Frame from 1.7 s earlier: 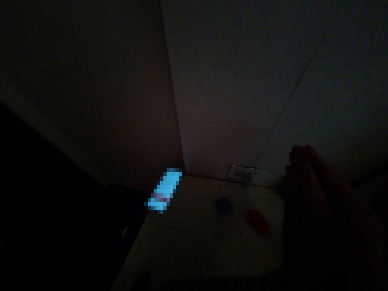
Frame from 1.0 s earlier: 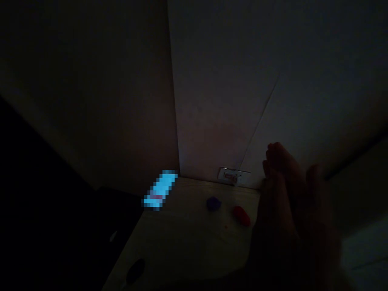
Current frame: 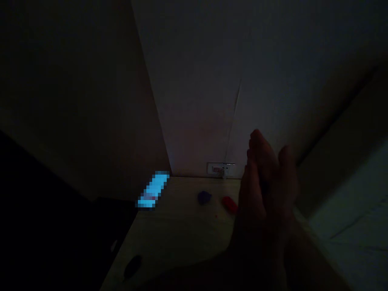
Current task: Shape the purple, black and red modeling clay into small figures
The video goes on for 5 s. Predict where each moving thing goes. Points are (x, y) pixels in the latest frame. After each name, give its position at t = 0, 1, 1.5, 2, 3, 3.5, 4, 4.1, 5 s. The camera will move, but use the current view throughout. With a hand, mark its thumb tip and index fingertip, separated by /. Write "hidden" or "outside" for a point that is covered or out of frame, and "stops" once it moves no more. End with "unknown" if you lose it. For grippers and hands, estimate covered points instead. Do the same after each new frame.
left hand: (275, 182)/(256, 157) (251, 173)/(229, 148) (243, 173)/(244, 167) (235, 169)/(237, 163) (245, 168)/(238, 165) (239, 168)/(249, 180) (236, 163)/(243, 185) (235, 163)/(243, 185) (243, 166)/(250, 176)
right hand: (287, 148)/(254, 127) (241, 170)/(236, 167) (244, 176)/(240, 169) (249, 175)/(242, 160) (242, 180)/(249, 165) (243, 174)/(237, 160) (240, 179)/(234, 171) (241, 181)/(234, 172) (244, 174)/(239, 167)

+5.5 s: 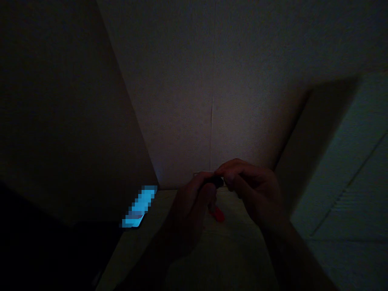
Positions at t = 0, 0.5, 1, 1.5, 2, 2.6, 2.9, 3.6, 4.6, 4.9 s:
black modeling clay piece: (215, 182) (213, 187) (210, 182) (207, 177) (208, 176) (209, 176) (206, 176) (205, 175) (204, 183) (207, 184)
left hand: (214, 179)/(224, 182) (209, 179)/(217, 195) (212, 178)/(220, 184) (213, 177)/(215, 173) (216, 180)/(212, 174) (219, 180)/(214, 171) (209, 175)/(213, 172) (212, 175)/(214, 173) (210, 186)/(213, 175) (223, 184)/(220, 177)
right hand: (221, 174)/(216, 178) (219, 177)/(209, 180) (213, 180)/(210, 178) (212, 178)/(212, 167) (212, 184)/(218, 172) (211, 186)/(218, 172) (209, 190)/(216, 174) (209, 186)/(212, 176) (211, 184)/(203, 177) (215, 181)/(218, 179)

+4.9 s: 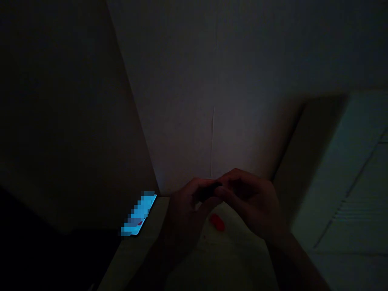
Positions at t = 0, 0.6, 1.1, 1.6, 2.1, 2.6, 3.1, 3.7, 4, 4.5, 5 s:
black modeling clay piece: (208, 192) (203, 188) (207, 189) (213, 198) (217, 200) (213, 198) (212, 183) (216, 191) stops
left hand: (223, 192)/(220, 185) (212, 186)/(217, 186) (209, 186)/(217, 194) (217, 195)/(227, 205) (216, 196)/(226, 204) (211, 189)/(223, 195) (211, 185)/(208, 179) (212, 186)/(211, 187) (212, 189)/(211, 188) (210, 190)/(210, 184) (213, 193)/(214, 186)
right hand: (215, 189)/(219, 188) (217, 193)/(209, 189) (216, 198)/(212, 197) (216, 195)/(221, 201) (221, 196)/(217, 192) (218, 205)/(215, 193) (217, 188)/(216, 172) (212, 203)/(207, 182) (213, 199)/(210, 186) (213, 204)/(215, 174) (217, 203)/(218, 184)

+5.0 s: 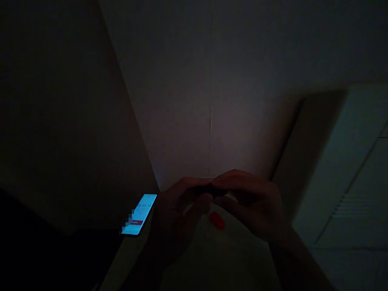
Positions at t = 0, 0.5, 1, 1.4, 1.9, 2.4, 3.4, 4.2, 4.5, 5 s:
black modeling clay piece: (212, 191) (209, 192) (211, 189) (209, 188) (211, 188) (210, 184) (211, 182) (205, 184) (204, 186) (205, 190)
left hand: (210, 192)/(211, 185) (213, 194)/(211, 185) (211, 190)/(209, 186) (208, 189)/(209, 187) (207, 187)/(203, 187) (205, 184)/(201, 182) (210, 183)/(210, 176) (210, 185)/(215, 185) (210, 185)/(214, 186) (215, 191)/(215, 184)
right hand: (214, 203)/(214, 184) (213, 201)/(210, 189) (212, 197)/(207, 188) (207, 200)/(203, 184) (211, 197)/(208, 183) (212, 193)/(211, 179) (211, 192)/(213, 181) (214, 192)/(210, 190) (214, 192)/(209, 188) (214, 188)/(215, 182)

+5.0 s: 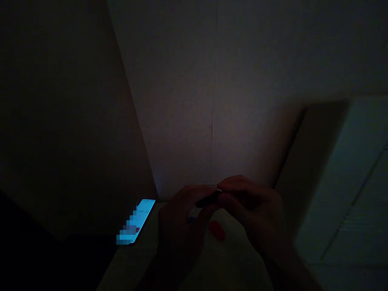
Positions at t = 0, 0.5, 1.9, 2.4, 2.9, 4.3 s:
black modeling clay piece: (208, 199) (213, 202) (212, 194) (211, 194) (214, 194) (186, 205)
left hand: (218, 201)/(218, 193) (219, 204)/(221, 196) (211, 197)/(214, 191) (213, 195)/(213, 189) (214, 197)/(212, 188) (168, 172)/(195, 174)
right hand: (217, 197)/(219, 192) (215, 202)/(219, 198) (212, 203)/(210, 191) (216, 204)/(214, 186) (213, 204)/(214, 193) (192, 211)/(191, 204)

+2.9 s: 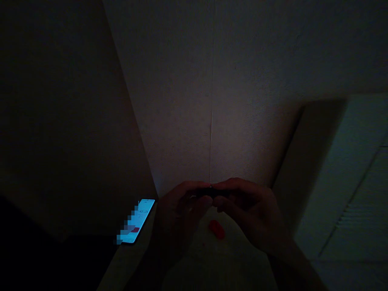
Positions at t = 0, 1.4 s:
black modeling clay piece: (212, 192) (185, 204)
left hand: (212, 195)/(210, 187) (166, 171)/(193, 173)
right hand: (210, 202)/(212, 191) (190, 210)/(189, 203)

